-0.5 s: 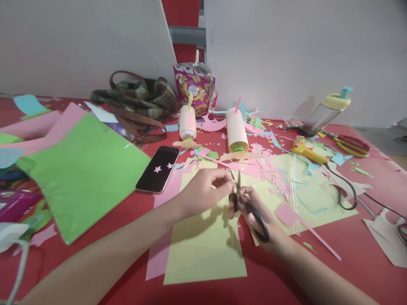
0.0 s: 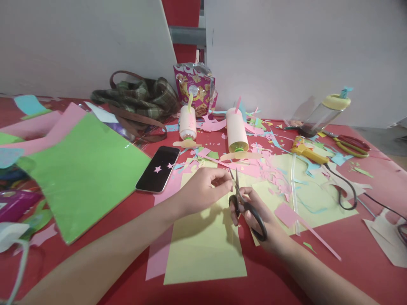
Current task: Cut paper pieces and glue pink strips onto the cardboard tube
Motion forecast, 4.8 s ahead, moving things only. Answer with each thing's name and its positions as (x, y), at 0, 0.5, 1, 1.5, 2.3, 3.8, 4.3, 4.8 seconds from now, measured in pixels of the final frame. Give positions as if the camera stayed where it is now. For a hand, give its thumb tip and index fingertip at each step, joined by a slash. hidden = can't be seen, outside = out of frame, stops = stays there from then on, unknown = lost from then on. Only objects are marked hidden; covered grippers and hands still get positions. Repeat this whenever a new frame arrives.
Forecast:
black-handled scissors: (241, 201) (238, 205) (245, 198) (246, 200) (252, 195) (242, 202) stops
small yellow paper piece: (233, 184) (228, 184) (230, 196) (234, 211) (239, 201) (234, 185) (231, 184) (227, 191)
left hand: (232, 185)/(230, 194) (224, 186)/(222, 195) (226, 198)/(223, 207) (228, 214)/(224, 222) (237, 206)/(234, 216) (232, 185)/(232, 194) (230, 186)/(227, 196) (225, 190)/(221, 199)
right hand: (246, 212)/(241, 201) (241, 215)/(240, 205) (240, 212)/(248, 195) (234, 215)/(247, 197) (240, 204)/(254, 191) (243, 210)/(239, 198) (242, 212)/(238, 201) (239, 212)/(243, 198)

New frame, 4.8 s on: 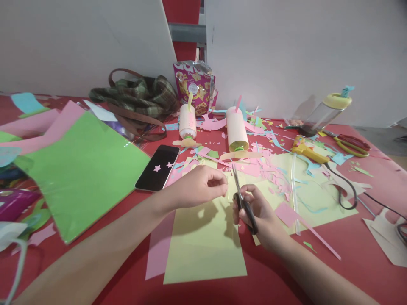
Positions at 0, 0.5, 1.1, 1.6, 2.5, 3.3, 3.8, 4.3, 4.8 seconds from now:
black-handled scissors: (241, 200) (248, 200) (252, 196) (248, 197) (243, 203) (241, 203) (238, 207) (239, 204) (252, 194)
small yellow paper piece: (227, 191) (235, 213) (237, 206) (234, 196) (235, 188) (233, 186) (228, 186) (225, 190) (237, 204)
left hand: (225, 189)/(222, 199) (228, 215)/(220, 223) (230, 213)/(226, 220) (231, 196)/(227, 206) (234, 186)/(233, 199) (230, 186)/(229, 197) (223, 188)/(221, 199) (221, 189)/(217, 200) (232, 207)/(228, 217)
right hand: (240, 211)/(243, 197) (236, 212)/(248, 195) (240, 206)/(252, 192) (241, 205)/(248, 193) (248, 215)/(240, 198) (246, 214)/(240, 202) (242, 218)/(238, 206) (237, 215)/(241, 201) (238, 206)/(252, 191)

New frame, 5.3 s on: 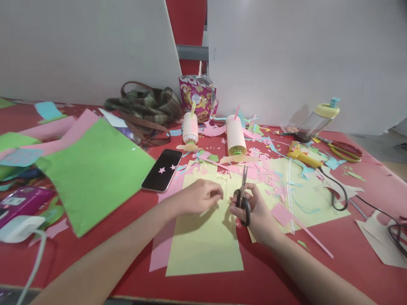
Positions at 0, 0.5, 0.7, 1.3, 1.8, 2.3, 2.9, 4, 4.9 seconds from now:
black-handled scissors: (242, 197) (239, 199) stops
left hand: (219, 197)/(221, 202) (176, 168)/(163, 153) (178, 167)/(163, 154) (184, 165)/(168, 154) (181, 165)/(167, 154) (150, 166)/(161, 166) (156, 176)/(170, 181) (155, 182)/(172, 189) (165, 173)/(171, 173)

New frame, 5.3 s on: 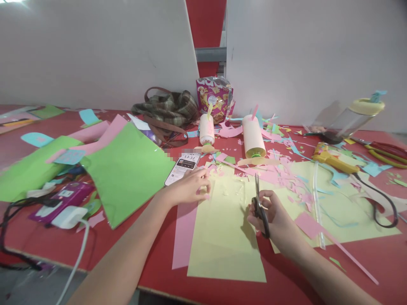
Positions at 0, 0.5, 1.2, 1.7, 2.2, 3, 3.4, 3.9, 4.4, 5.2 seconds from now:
left hand: (210, 196)/(207, 197) (208, 196)/(210, 200) (208, 197)/(208, 201) (205, 197)/(208, 201) (206, 198)/(206, 203) (204, 197)/(206, 203) (205, 201)/(208, 206) (205, 197)/(204, 205) (202, 199)/(208, 202) (207, 199)/(208, 202)

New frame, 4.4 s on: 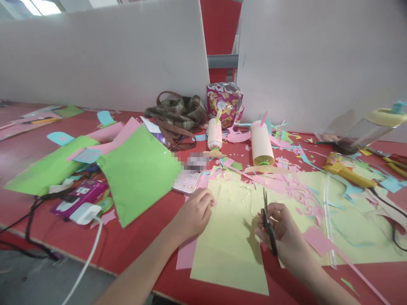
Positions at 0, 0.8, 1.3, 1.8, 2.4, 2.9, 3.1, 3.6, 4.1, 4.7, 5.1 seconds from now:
black-handled scissors: (268, 221) (267, 222) (266, 221) (268, 220) (277, 212) (275, 211) (276, 211) (283, 208) (291, 204) (286, 206) (285, 206)
left hand: (209, 205)/(215, 208) (214, 205)/(214, 208) (194, 187)/(197, 187) (183, 176)/(188, 172) (260, 222)/(263, 232) (239, 201)/(240, 210) (219, 185)/(221, 190) (227, 193)/(232, 191) (228, 197)/(233, 196) (229, 192)/(231, 195) (230, 193)/(233, 193)
right hand: (257, 230)/(267, 216) (257, 230)/(266, 216) (257, 230)/(266, 217) (257, 227)/(268, 215) (266, 216)/(276, 207) (264, 216)/(276, 207) (265, 216)/(276, 207) (271, 212)/(283, 204) (277, 207)/(291, 199) (273, 209)/(286, 201) (272, 210)/(285, 202)

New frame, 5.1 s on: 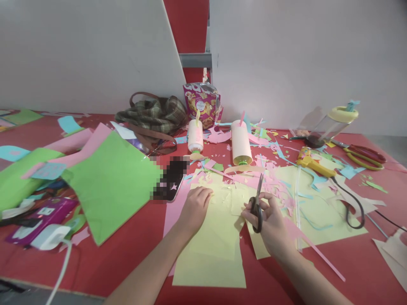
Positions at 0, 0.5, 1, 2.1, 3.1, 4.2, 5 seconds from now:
black-handled scissors: (257, 206) (255, 207) (253, 207) (248, 210) (252, 205) (249, 209) (251, 207)
small yellow paper piece: hidden (241, 220) (240, 219) (240, 219) (239, 217) (240, 216) (231, 197)
left hand: (210, 196)/(214, 195) (240, 216)/(239, 219) (239, 215)/(237, 218) (238, 221)/(237, 215) (239, 216)/(239, 224) (238, 218)/(240, 225) (230, 195)/(229, 208)
right hand: (245, 211)/(258, 201) (242, 215)/(257, 202) (242, 217)/(257, 202) (244, 218)/(253, 206) (244, 214)/(256, 202) (240, 219)/(253, 205) (250, 213)/(253, 206)

